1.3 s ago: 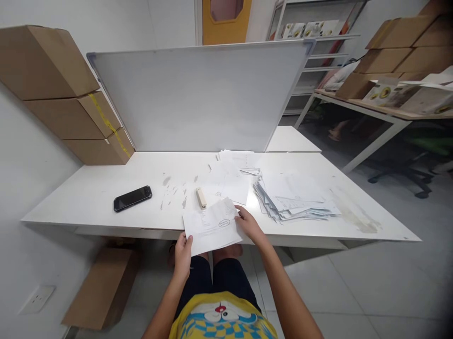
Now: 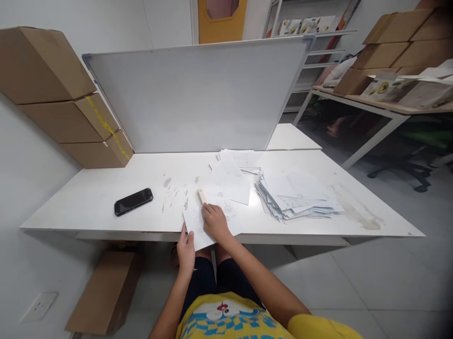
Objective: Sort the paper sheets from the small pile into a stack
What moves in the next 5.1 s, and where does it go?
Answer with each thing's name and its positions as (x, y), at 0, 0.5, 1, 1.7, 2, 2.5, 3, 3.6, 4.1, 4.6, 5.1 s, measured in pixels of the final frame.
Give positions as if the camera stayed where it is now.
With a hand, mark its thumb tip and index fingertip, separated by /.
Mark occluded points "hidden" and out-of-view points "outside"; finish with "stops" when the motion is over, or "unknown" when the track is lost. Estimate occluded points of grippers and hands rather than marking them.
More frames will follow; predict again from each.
white paper sheets with oval stamp: (208, 228) (230, 248) (374, 179) (299, 191) stops
white paper sheets with faint print: (231, 183) (231, 183) (231, 183) (229, 183) (224, 183) (246, 192) (249, 262) (252, 288) (241, 273) (217, 225) (223, 222)
left hand: (192, 230)/(184, 222) (211, 252)/(208, 240) (243, 261)/(252, 261) (191, 205)/(187, 194) (189, 207)/(186, 196) (209, 221)/(206, 207) (206, 245)/(215, 239) (204, 252)/(212, 233) (213, 268)/(215, 266) (196, 227)/(197, 219) (199, 234)/(200, 230)
right hand: (207, 217)/(200, 208) (236, 268)/(223, 252) (329, 197)/(317, 187) (235, 179)/(241, 173) (236, 180)/(238, 172) (271, 191)/(271, 184) (272, 238)/(269, 235) (256, 245)/(254, 252) (260, 237)/(259, 247) (243, 226)/(239, 221) (251, 226)/(247, 224)

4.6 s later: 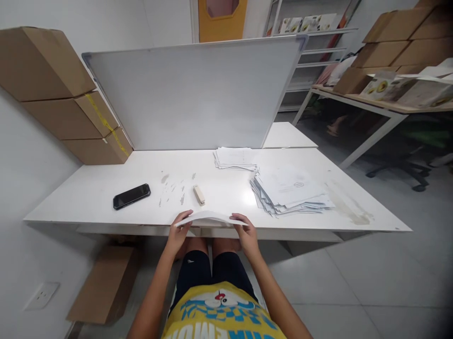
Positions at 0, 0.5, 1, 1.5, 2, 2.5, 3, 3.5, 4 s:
white paper sheets with faint print: (211, 218) (220, 215) (215, 217) (207, 217) (206, 216) (210, 217) (252, 224) (287, 188) (292, 187)
left hand: (191, 221)/(193, 214) (195, 228)/(196, 225) (194, 230)/(194, 237) (200, 234)/(199, 237) (199, 233)/(202, 246) (203, 235)/(204, 246) (218, 242)/(220, 252) (180, 197)/(178, 191) (177, 198)/(177, 193)
right hand: (236, 220)/(233, 216) (244, 220)/(241, 219) (237, 213)/(234, 204) (209, 208)/(203, 199) (210, 208)/(204, 202) (212, 214)/(207, 201) (280, 233)/(280, 220) (294, 205)/(288, 193) (234, 163)/(235, 157)

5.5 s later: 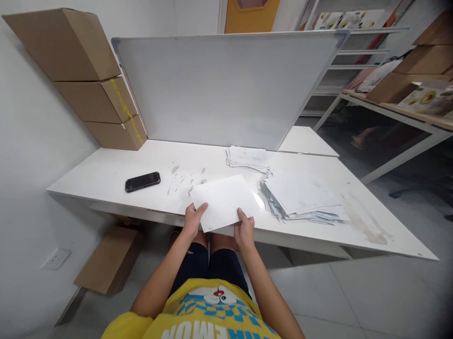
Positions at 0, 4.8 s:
plain white paper sheets: (224, 202) (226, 218)
left hand: (208, 204)/(206, 202) (205, 211)/(204, 214)
right hand: (240, 209)/(242, 202) (322, 258)/(327, 252)

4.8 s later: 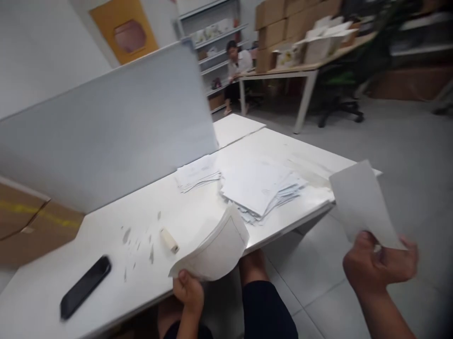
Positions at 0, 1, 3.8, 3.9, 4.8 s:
plain white paper sheets: (214, 250) (153, 295) (186, 223) (184, 228) (185, 246)
left hand: (180, 265)/(186, 265) outside/(105, 326) (176, 252)/(169, 234) (176, 253)/(170, 235) (174, 258)/(168, 240)
right hand: (337, 230)/(335, 219) (194, 277)/(187, 245) (194, 182)/(192, 175) (187, 191)/(188, 181) (194, 266)/(190, 244)

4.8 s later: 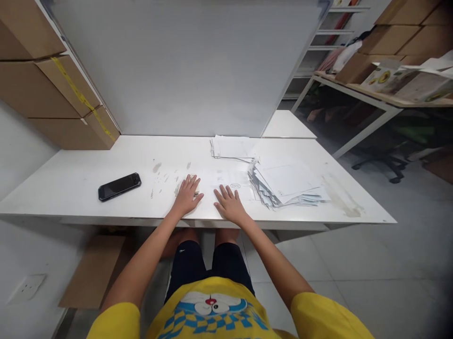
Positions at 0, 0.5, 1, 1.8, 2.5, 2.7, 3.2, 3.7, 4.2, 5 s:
plain white paper sheets: (212, 190) (226, 227) (223, 202) (214, 212) (213, 205) (213, 205) (239, 199) (284, 181) stops
left hand: (203, 194)/(201, 180) (214, 233)/(201, 203) (207, 212)/(203, 205) (196, 215)/(192, 211) (194, 195)/(195, 181) (193, 195)/(195, 186) (195, 192)/(196, 183) (196, 192)/(188, 176) stops
right hand: (215, 206)/(215, 192) (250, 241)/(243, 236) (244, 211)/(239, 200) (248, 219)/(243, 216) (240, 208)/(239, 197) (240, 207)/(237, 197) (275, 202)/(277, 193) (286, 164)/(285, 158) (219, 152)/(219, 150) (227, 154)/(227, 153)

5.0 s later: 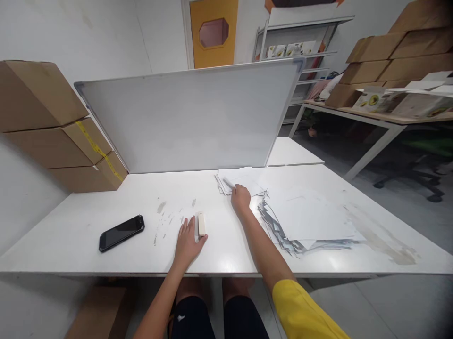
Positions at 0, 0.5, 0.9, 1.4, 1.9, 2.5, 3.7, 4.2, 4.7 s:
printed paper sheets with oval stamp: (239, 181) (227, 190) (226, 248) (228, 248) (212, 272) (222, 266) (226, 254) (298, 222) (313, 223)
left hand: (205, 234)/(195, 216) (207, 239)/(196, 217) (196, 250)/(192, 230) (195, 254)/(191, 243) (180, 268)/(174, 247) (197, 253)/(197, 232) (202, 248)/(207, 233) (201, 245)/(202, 230) (200, 244)/(201, 230)
right hand: (235, 189)/(235, 188) (243, 202)/(241, 194) (259, 247)/(255, 240) (258, 262)/(255, 258) (242, 275)/(235, 270) (252, 262)/(244, 250) (256, 257)/(249, 250) (330, 224)/(325, 219) unknown

